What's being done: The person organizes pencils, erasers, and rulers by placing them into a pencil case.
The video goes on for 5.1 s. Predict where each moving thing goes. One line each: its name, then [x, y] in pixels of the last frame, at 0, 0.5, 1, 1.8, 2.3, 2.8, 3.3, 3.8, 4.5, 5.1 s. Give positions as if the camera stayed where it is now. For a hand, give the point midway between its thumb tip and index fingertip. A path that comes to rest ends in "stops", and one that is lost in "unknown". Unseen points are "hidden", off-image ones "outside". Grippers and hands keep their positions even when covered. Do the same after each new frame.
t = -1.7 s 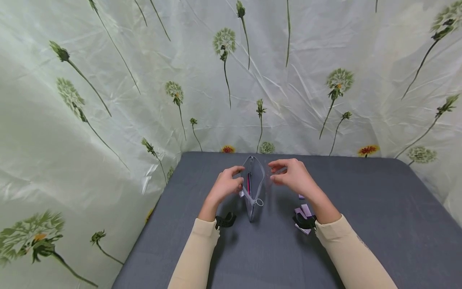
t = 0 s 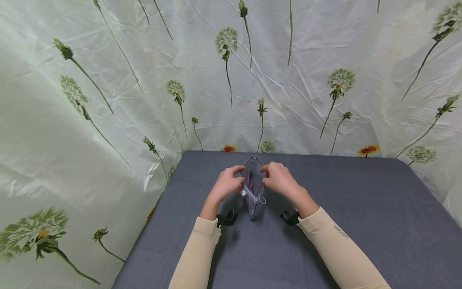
right hand: [260, 176] [264, 172] [283, 173] [295, 179] [296, 184] [298, 187] [299, 192] [299, 194] [298, 192] [296, 189]

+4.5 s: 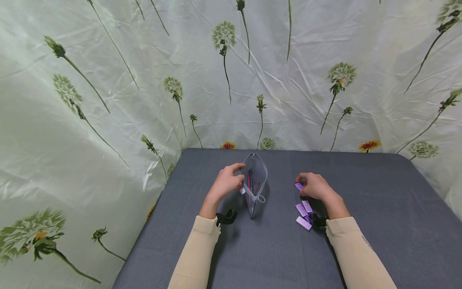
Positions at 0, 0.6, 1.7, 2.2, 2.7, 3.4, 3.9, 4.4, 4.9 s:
purple eraser: [299, 186] [297, 184] [284, 174] [273, 171] [262, 169] [255, 170] [253, 173] [251, 173] [249, 175]
right hand: [298, 190] [296, 187] [282, 177] [271, 173] [260, 170] [252, 172] [253, 176] stops

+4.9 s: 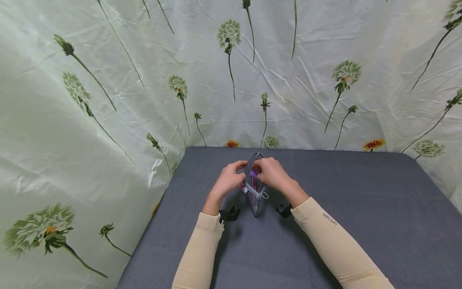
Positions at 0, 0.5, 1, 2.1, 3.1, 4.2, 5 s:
right hand: [254, 174] [257, 168] [264, 167] [287, 171] [298, 191] [309, 205] [310, 206]

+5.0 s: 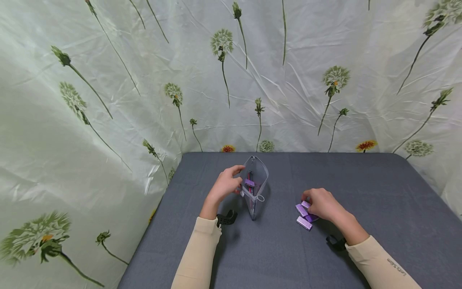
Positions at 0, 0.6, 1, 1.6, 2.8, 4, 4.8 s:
purple eraser: [305, 205] [303, 202] [300, 198] [291, 189] [274, 178] [253, 178] hidden
right hand: [305, 207] [303, 204] [298, 199] [290, 190] [272, 180] [252, 181] [251, 183]

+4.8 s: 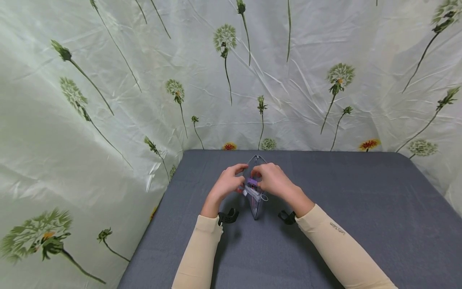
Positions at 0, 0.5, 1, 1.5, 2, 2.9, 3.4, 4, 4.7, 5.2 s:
purple eraser: [303, 209] [303, 209] [303, 209] [303, 209] [303, 209] [302, 208] [302, 208] [299, 206] [294, 197] [289, 191]
right hand: [253, 182] [261, 174] [273, 178] [284, 193] [293, 203] [299, 210] [300, 210] [297, 208] [291, 198] [286, 192]

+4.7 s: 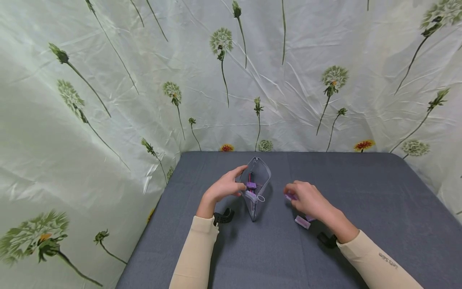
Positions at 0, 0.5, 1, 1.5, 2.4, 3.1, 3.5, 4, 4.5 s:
purple eraser: [290, 197] [286, 191] [278, 182] [267, 173] [254, 177] [252, 188] stops
right hand: [287, 199] [283, 192] [275, 182] [263, 175] [251, 178] [251, 177] [259, 173] [267, 178] [277, 189]

